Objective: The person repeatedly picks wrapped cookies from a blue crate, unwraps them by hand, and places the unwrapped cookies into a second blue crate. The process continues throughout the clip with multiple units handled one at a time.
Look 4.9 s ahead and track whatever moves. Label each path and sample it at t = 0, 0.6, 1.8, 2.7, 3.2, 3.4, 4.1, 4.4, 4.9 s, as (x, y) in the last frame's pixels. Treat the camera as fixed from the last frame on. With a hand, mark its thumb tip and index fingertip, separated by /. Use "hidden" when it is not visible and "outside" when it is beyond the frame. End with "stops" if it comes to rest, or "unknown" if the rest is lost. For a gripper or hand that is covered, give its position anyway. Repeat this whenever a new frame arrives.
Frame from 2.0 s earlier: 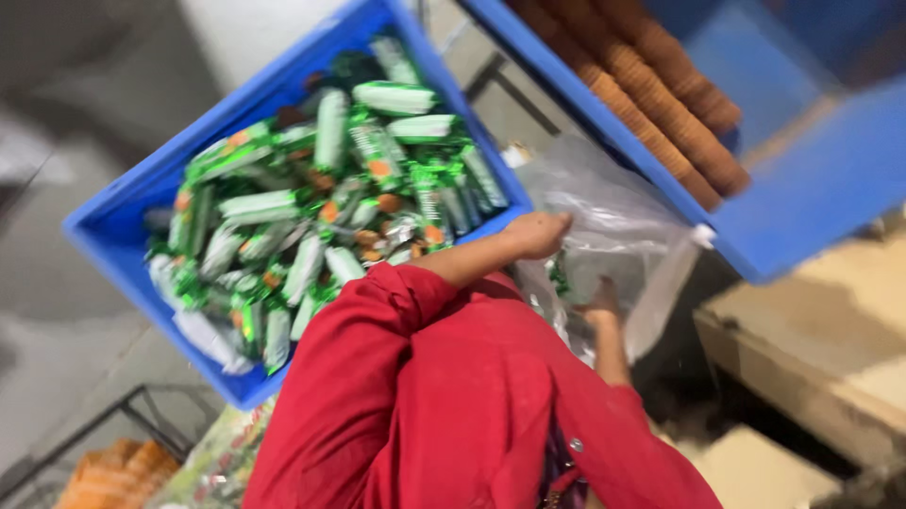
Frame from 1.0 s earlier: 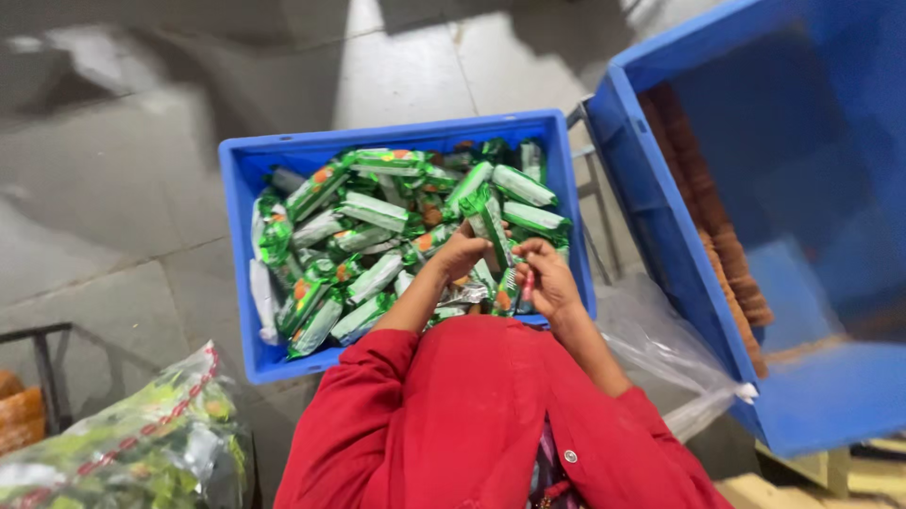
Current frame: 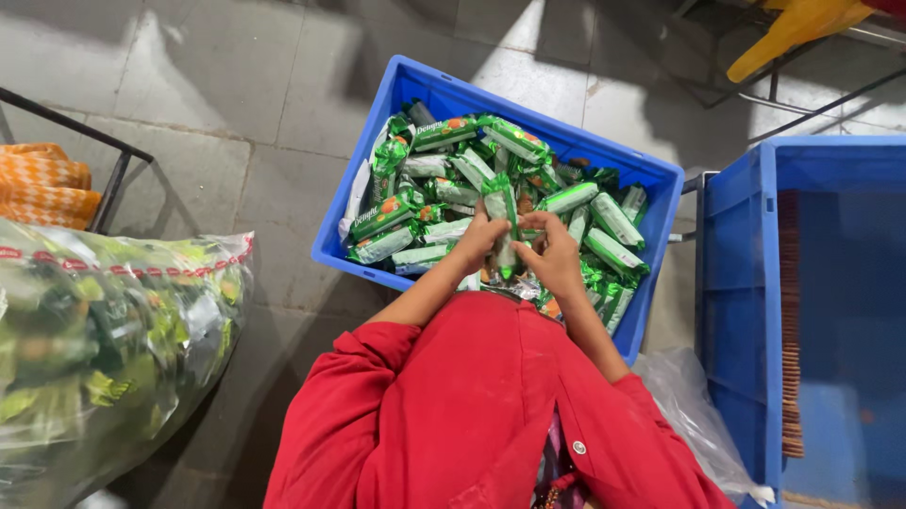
green cookie packet wrapper: (501, 223) (530, 218) (534, 227) (531, 242) (519, 242) (520, 232) (518, 232) (519, 232) (504, 219)
stack of round brown cookies: hidden hidden hidden (529, 240) (516, 259) (519, 244) (509, 264) (511, 255) (507, 221)
left hand: (509, 224)/(501, 196) (531, 243)/(541, 200) (519, 241)/(535, 226) (520, 232)/(513, 233) (509, 253)/(508, 247) (506, 235)/(512, 235) (514, 233)/(504, 240) (508, 228)/(504, 233) (489, 189)/(518, 194)
right hand: (515, 242)/(529, 213) (540, 236)/(554, 226) (545, 237)/(546, 230) (548, 240)/(547, 240) (540, 243)/(542, 242) (548, 243)/(549, 244) (517, 243)/(533, 235) (539, 236)/(542, 240) (536, 234)/(526, 237)

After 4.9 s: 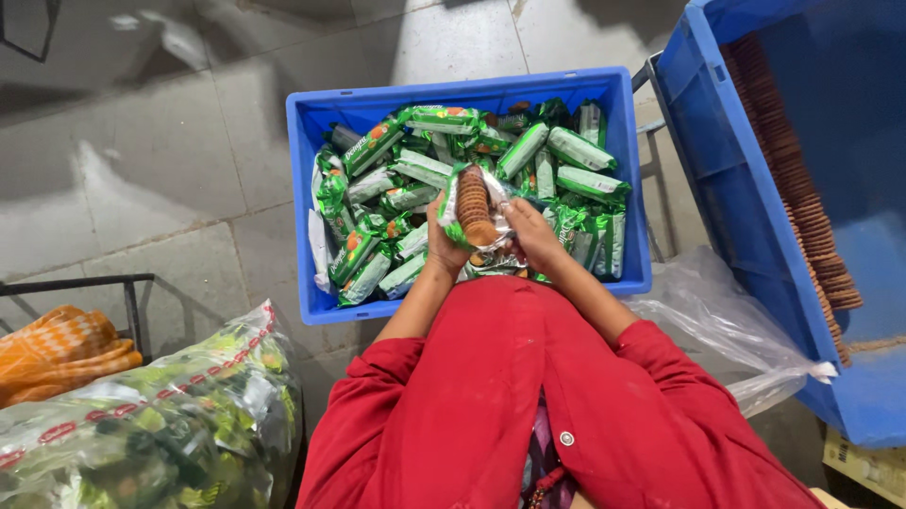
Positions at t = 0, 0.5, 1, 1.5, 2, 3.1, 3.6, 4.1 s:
green cookie packet wrapper: (471, 209) (474, 211) (473, 188) (480, 221) (472, 255) (473, 254) (472, 257) (489, 238)
stack of round brown cookies: (476, 209) (483, 211) (474, 220) (662, 219) (838, 343) (830, 358) (821, 357) hidden
short stack of round brown cookies: hidden hidden hidden (479, 193) (469, 228) (466, 231) (468, 232) (480, 207)
left hand: (442, 190)/(471, 180) (455, 186)/(472, 170) (468, 174)/(489, 175) (463, 193)/(481, 189) (457, 236)/(473, 236) (457, 236)/(470, 234) (455, 234)/(469, 232) (453, 200)/(480, 196)
right hand: (509, 207)/(502, 213) (489, 249)/(489, 184) (488, 250)/(496, 197) (702, 257)/(741, 194) (891, 349)/(870, 306) (853, 363)/(847, 312) (843, 328)/(858, 317) (844, 213)/(855, 198)

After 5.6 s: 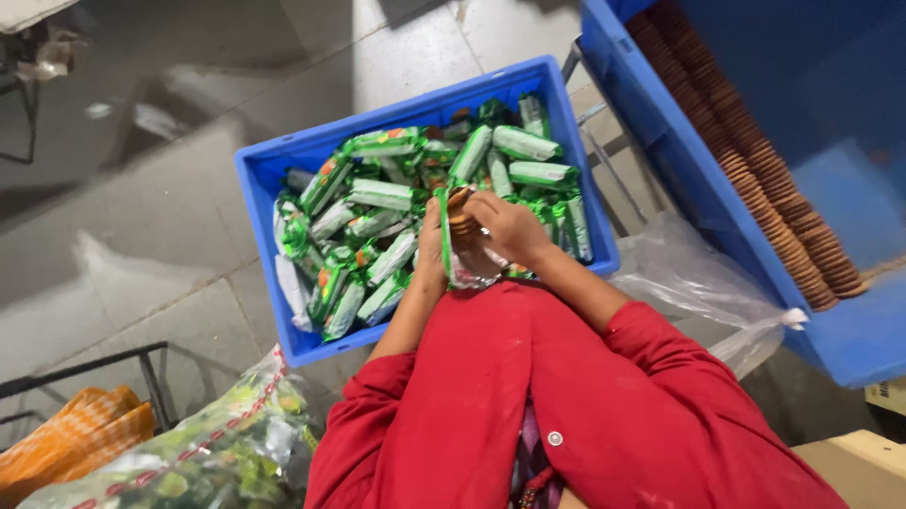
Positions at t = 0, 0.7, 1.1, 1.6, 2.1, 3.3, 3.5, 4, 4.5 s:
green cookie packet wrapper: (464, 247) (432, 286) (438, 296) (439, 298) (412, 275) (624, 380) (619, 379) hidden hidden
green cookie packet wrapper: (475, 193) (475, 193) (475, 193) (475, 193) (475, 193) (475, 193) (475, 193) (475, 193) (427, 263)
short stack of round brown cookies: (463, 215) outside outside hidden hidden hidden hidden hidden hidden
left hand: (437, 200)/(453, 196) (479, 267)/(476, 258) (481, 292)/(479, 282) (483, 287)/(479, 277) (446, 273)/(444, 261) (301, 278)/(276, 254) (286, 275)/(262, 259) (394, 270)/(391, 252) (436, 259)/(431, 242)
right hand: (473, 236)/(466, 212) outside outside outside (591, 138)/(592, 80) (635, 383)/(654, 367) (612, 379)/(628, 362) (566, 350)/(561, 328) (542, 321)/(530, 305)

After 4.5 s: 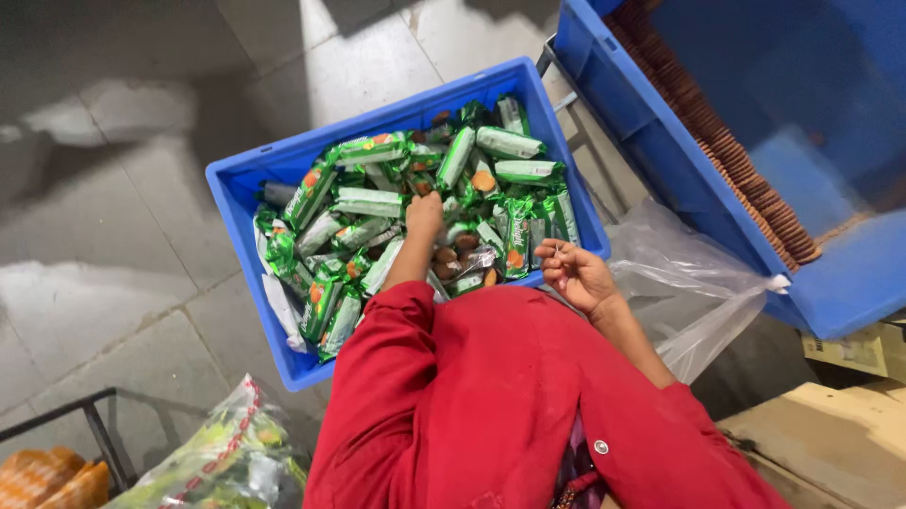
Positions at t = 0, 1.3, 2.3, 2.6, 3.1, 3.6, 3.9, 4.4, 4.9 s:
green cookie packet wrapper: (444, 209) (448, 214) (441, 218) (465, 210) (457, 209) (466, 203) (476, 205) (459, 194) (471, 156)
stack of round brown cookies: hidden hidden hidden hidden (463, 213) (468, 200) (467, 215) (445, 205) (460, 196)
left hand: (440, 221)/(434, 205) (470, 236)/(442, 202) (470, 228)/(458, 201) (490, 236)/(463, 190) (484, 230)/(472, 201) (480, 213)/(459, 183) (449, 189)/(466, 189) (439, 187)/(430, 181) (437, 179)/(454, 162)
right hand: (562, 258)/(549, 244) (483, 216)/(480, 208) (485, 232)/(480, 222) (496, 217)/(493, 202) (484, 228)/(486, 224) (498, 182)/(492, 189) (504, 178)/(502, 178) (470, 224)/(486, 220) (499, 179)/(493, 188)

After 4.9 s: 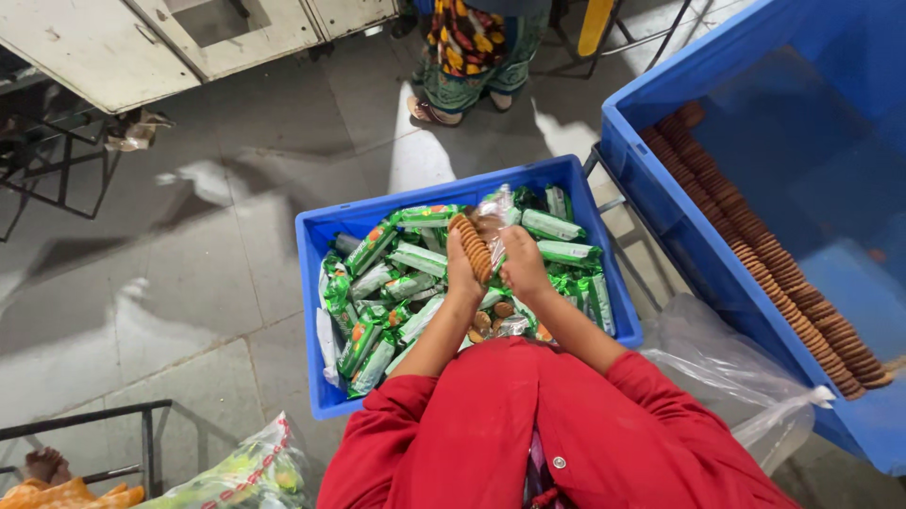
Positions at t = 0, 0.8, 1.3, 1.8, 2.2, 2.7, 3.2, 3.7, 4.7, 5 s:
green cookie packet wrapper: (494, 221) (500, 254) (491, 268) (477, 300) (486, 304) (498, 296) (479, 319) (490, 310) stops
stack of round brown cookies: (473, 247) (473, 254) (477, 264) (484, 279) (488, 262) (505, 243) (739, 138) (778, 114) (753, 106) (747, 108)
left hand: (454, 229)/(472, 218) (458, 229)/(472, 218) (468, 239)/(479, 226) (477, 249)/(495, 253) (472, 262)/(472, 245) (487, 269)/(488, 243) (470, 320)/(464, 305) (484, 321)/(477, 312) stops
right hand: (504, 233)/(499, 241) (476, 295)/(479, 222) (479, 301)/(480, 233) (482, 309)/(486, 243) (482, 293)/(497, 236) (504, 254)/(502, 223) (722, 166)/(747, 107) (796, 146)/(760, 112) (765, 134)/(751, 72) (762, 134)/(747, 80)

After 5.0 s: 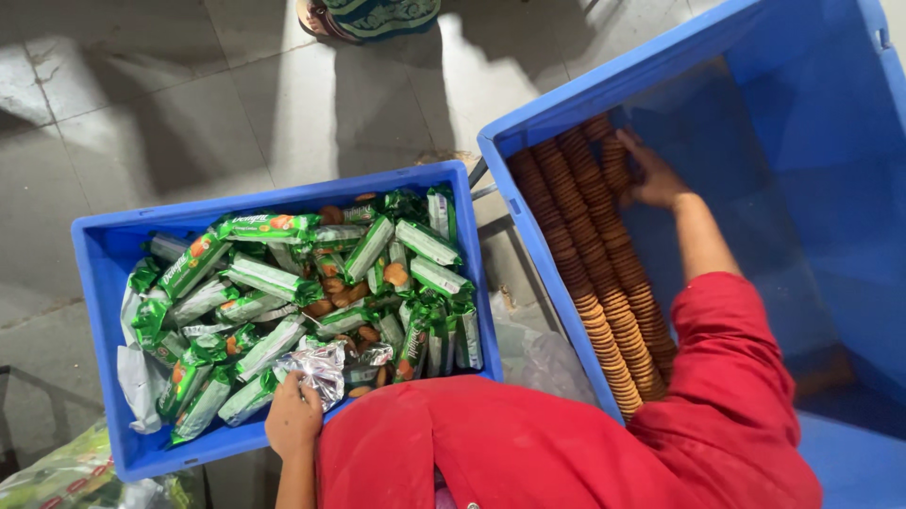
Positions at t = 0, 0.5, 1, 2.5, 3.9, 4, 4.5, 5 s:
green cookie packet wrapper: (313, 370) (316, 369) (311, 371) (316, 378) (348, 365) (387, 366) (536, 489) hidden
green cookie packet wrapper: (266, 279) (266, 279) (266, 279) (266, 279) (266, 279) (266, 279) (270, 307) (273, 352)
left hand: (307, 383)/(301, 373) (307, 385)/(302, 373) (304, 384)/(299, 373) (305, 389)/(299, 376) (264, 392)/(269, 357) (242, 352)/(250, 336) (249, 313)/(246, 299) (267, 374)/(253, 337)
right hand: (624, 198)/(621, 133) (619, 151)/(625, 133) (613, 161)/(622, 135) (616, 195)/(625, 157) (360, 368)/(351, 352) (392, 376)/(392, 364) (529, 487)/(528, 481) (468, 474)/(478, 477)

